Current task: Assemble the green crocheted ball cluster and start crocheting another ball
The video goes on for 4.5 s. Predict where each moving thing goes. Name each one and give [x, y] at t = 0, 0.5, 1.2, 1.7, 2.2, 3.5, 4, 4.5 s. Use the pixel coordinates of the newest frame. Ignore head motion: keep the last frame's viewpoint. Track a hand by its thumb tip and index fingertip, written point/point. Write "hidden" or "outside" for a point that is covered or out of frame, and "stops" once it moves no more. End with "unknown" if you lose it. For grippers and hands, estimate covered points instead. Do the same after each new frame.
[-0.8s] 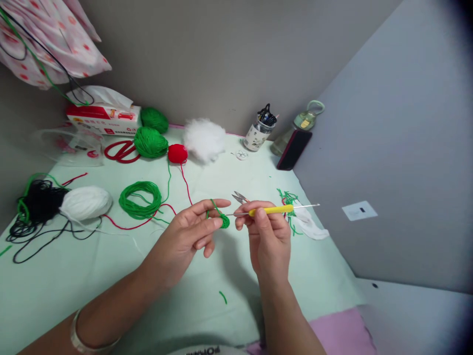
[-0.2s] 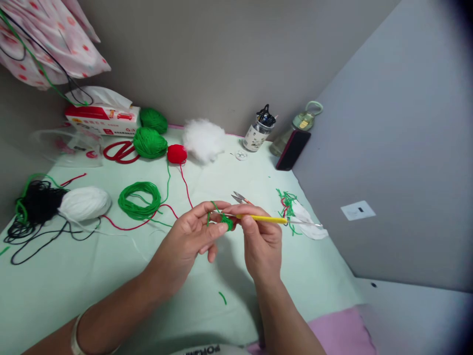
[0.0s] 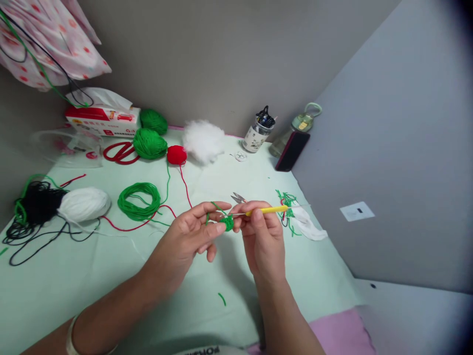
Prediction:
yellow-handled crochet hook: [266, 210] [277, 236] [270, 228] [263, 219] [277, 219] [275, 215] [273, 218] [282, 219]
small green crocheted piece: [228, 223] [217, 222] [223, 221] [226, 223] [222, 222] stops
left hand: [229, 221]/[233, 208] [222, 221]/[223, 205] [228, 217]/[227, 198] [226, 217]/[229, 202] [227, 220]/[228, 203] [222, 215]/[226, 200] [226, 217]/[227, 205] [223, 217]/[225, 213]
right hand: [254, 208]/[243, 212] [248, 228]/[235, 226] [243, 219]/[232, 217] [246, 214]/[236, 214] [259, 216]/[244, 217] [259, 214]/[246, 216] [257, 213]/[244, 213] [268, 215]/[252, 216]

